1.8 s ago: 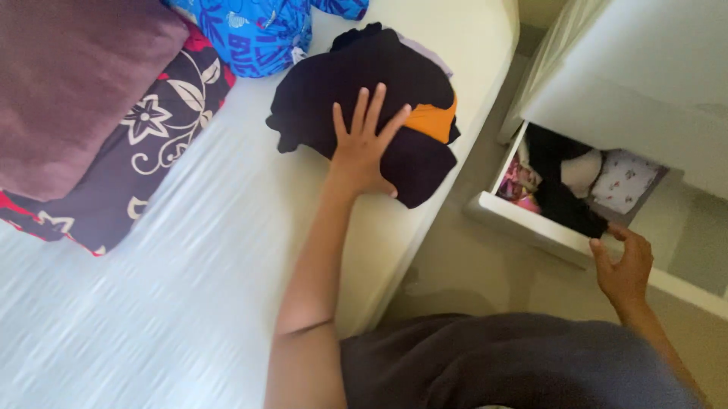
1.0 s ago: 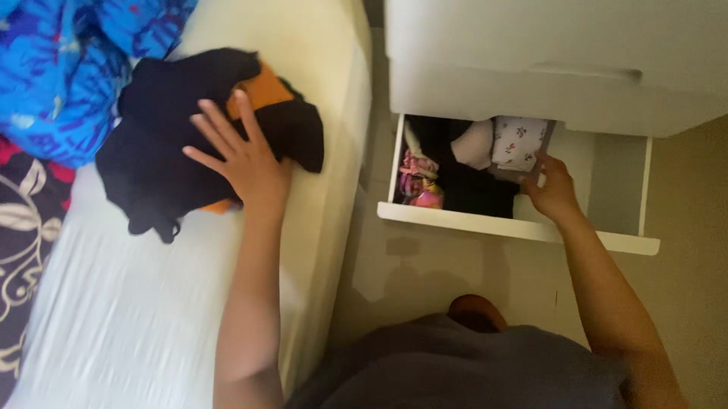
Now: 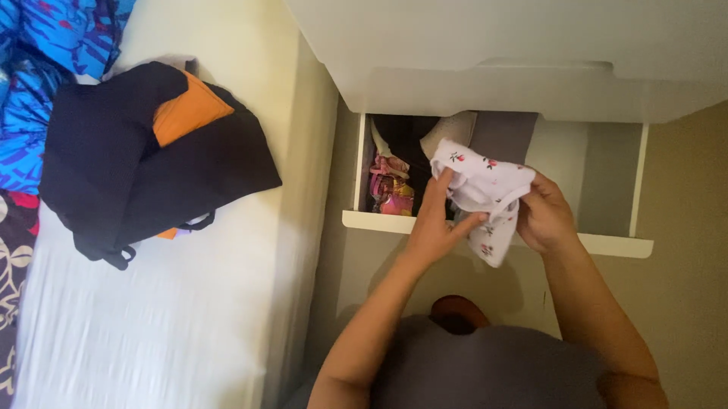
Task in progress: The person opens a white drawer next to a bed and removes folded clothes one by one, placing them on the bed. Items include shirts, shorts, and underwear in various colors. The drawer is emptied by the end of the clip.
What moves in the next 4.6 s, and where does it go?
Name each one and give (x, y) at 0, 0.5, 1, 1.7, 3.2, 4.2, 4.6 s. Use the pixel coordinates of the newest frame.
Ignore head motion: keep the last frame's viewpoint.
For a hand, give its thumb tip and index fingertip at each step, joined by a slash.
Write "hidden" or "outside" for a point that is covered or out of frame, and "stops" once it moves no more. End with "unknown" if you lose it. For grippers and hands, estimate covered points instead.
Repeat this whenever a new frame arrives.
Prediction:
white floral-print garment: (483, 195) (443, 202) (387, 192) (475, 242) (143, 128) stops
lavender strappy top: (503, 136) (503, 136) (503, 136) (503, 136) (503, 140) (467, 153) (447, 178)
left hand: (483, 216)/(453, 167) (430, 193)/(427, 189) (412, 208)/(402, 205) (455, 253)/(463, 222) (425, 193)/(412, 154) (476, 209)/(458, 177) (413, 207)/(416, 191)
right hand: (514, 183)/(504, 175) (464, 233)/(462, 194) (445, 222)/(468, 164) (502, 238)/(492, 227) (492, 172)/(514, 141) (462, 209)/(474, 171) (477, 194)/(496, 158)

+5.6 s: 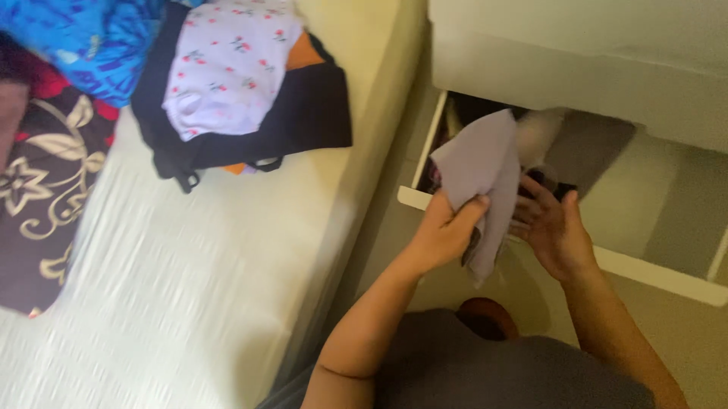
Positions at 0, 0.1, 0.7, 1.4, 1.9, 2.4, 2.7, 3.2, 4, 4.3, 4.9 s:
lavender strappy top: (482, 182) (478, 178) (222, 65) (209, 72) (253, 107) stops
pale lilac strappy top: (591, 148) (591, 148) (591, 148) (591, 148) (591, 148) (586, 147) (589, 147) (540, 170) (541, 193) (507, 195) (215, 63)
left hand: (476, 198)/(475, 185) (479, 195)/(460, 210) (183, 80)/(49, 75) (288, 102)/(259, 46) (471, 159)/(458, 114) (518, 206)/(520, 186) (520, 206)/(519, 184) (515, 209)/(512, 177) (506, 209)/(479, 157) (474, 185)/(472, 163) (116, 15)/(131, 48)
right hand: (575, 189)/(520, 179) (572, 195)/(515, 181) (553, 197)/(516, 189) (595, 178)/(596, 157) (610, 162)/(629, 146) (581, 169)/(580, 161) (591, 184)/(583, 178) (565, 210)/(572, 201) (580, 206)/(551, 186) (613, 196)/(562, 174) (606, 191)/(558, 181)

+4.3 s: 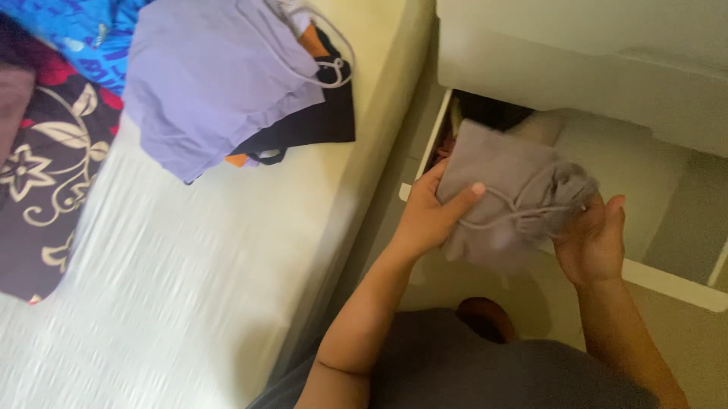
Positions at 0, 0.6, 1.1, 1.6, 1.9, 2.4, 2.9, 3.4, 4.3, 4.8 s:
pale lilac strappy top: (512, 195) (216, 55) (198, 53) (179, 85) stops
beige dotted bra: (540, 127) (540, 127) (540, 127) (540, 127) (533, 123) (544, 135) (560, 161) (513, 175) (289, 205) (118, 201)
left hand: (478, 185)/(477, 162) (109, 4)/(125, 39) (227, 70)/(176, 43) (508, 173)/(506, 137) (499, 186)/(484, 161) (499, 186)/(482, 164) (503, 179)/(505, 156) (481, 193)/(479, 170) (261, 200)/(271, 173) (121, 227)/(91, 210)
right hand: (621, 198)/(568, 174) (613, 192)/(564, 181) (634, 182)/(600, 169) (555, 134)/(577, 117) (535, 131)/(554, 130) (545, 126)/(556, 131) (527, 209)/(548, 181) (503, 232)/(503, 199) (523, 253)/(562, 225) (515, 230)/(536, 207)

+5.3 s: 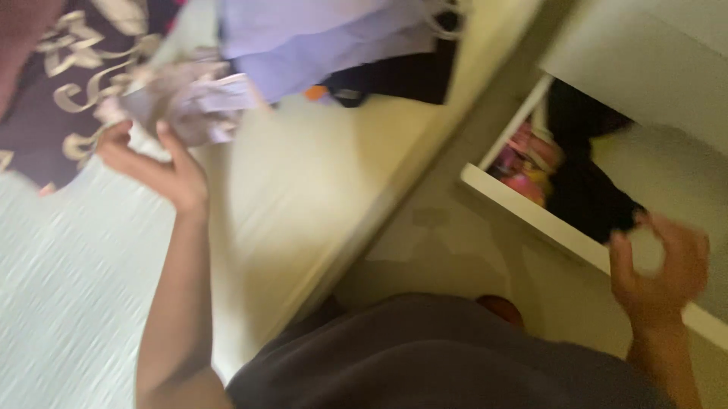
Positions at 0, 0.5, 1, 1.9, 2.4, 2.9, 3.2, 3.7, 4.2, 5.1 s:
black underwear shorts: (591, 202) (580, 209) (599, 220) (625, 217) (655, 242) (660, 224) (651, 231) (677, 229) (569, 231) (522, 235)
black bra: (578, 118) (578, 118) (596, 136) (611, 132) (612, 126) (612, 126) (612, 126) (612, 126) (612, 126) (580, 124)
left hand: (158, 125)/(138, 132) (463, 227)/(496, 240) (565, 217)/(588, 189) (562, 225)/(569, 234) (556, 236)/(563, 212) (559, 251)/(574, 227) (554, 233)/(573, 214) (605, 258)/(604, 180) (551, 207)/(583, 193) (492, 229)/(524, 202)
right hand: (618, 235)/(651, 219) (584, 234)/(609, 196) (637, 220)/(643, 201) (596, 242)/(610, 215) (651, 263)/(653, 239) (552, 188)/(571, 161) (601, 210)/(618, 185) (716, 249)/(709, 228) (629, 244)/(645, 206) (556, 210)/(545, 197)

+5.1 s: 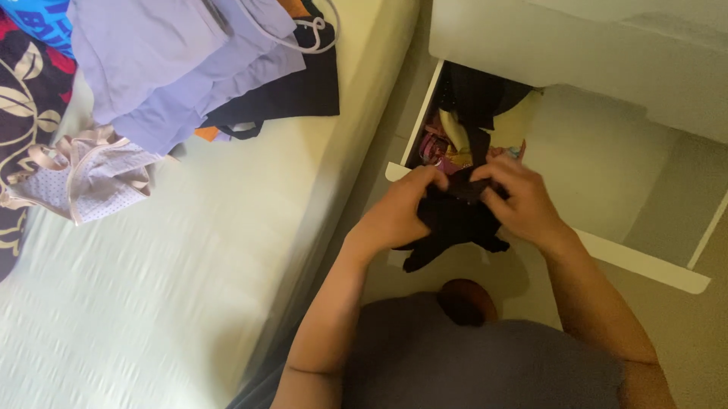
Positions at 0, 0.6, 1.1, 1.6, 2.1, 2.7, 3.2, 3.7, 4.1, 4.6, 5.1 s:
black underwear shorts: (453, 225) (460, 213) (174, 161) (65, 169) (100, 187) stops
black bra: (480, 100) (479, 96) (475, 91) (475, 91) (479, 97) (493, 111) (476, 111) (478, 112) (483, 120) (483, 120) (476, 124)
left hand: (427, 224)/(448, 191) (435, 210)/(454, 194) outside (35, 123)/outside (197, 132)/(125, 132) (437, 198)/(451, 180) (451, 207)/(463, 168) (449, 210)/(457, 184) (445, 219)/(454, 199) stops
right hand: (485, 188)/(469, 179) (478, 168)/(486, 166) (539, 153)/(548, 144) (528, 149)/(536, 124) (487, 85)/(535, 68) (535, 124)/(545, 99) (497, 99)/(503, 91) (505, 92)/(507, 79) (523, 55)/(534, 61) (509, 70)/(519, 71) (492, 86)/(500, 84)

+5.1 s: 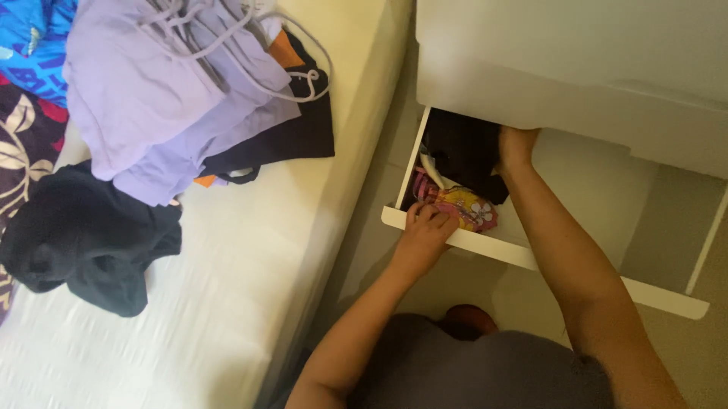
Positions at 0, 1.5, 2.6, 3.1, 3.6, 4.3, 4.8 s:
black bra: (464, 148) (461, 138) (461, 319) outside outside stops
pale yellow bra: (474, 179) (474, 179) (474, 179) (474, 179) (474, 179) (479, 186) (428, 333)
left hand: (445, 243)/(453, 224) (446, 242)/(451, 221) (394, 281)/(390, 242) outside (94, 228)/outside (405, 289)/(433, 259) (415, 333)/(424, 279)
right hand: (477, 111)/(485, 108) (496, 137)/(491, 133) (523, 376)/(529, 309) (529, 297)/(553, 274) (497, 209)/(515, 156) (490, 210)/(494, 201) (470, 339)/(474, 308)

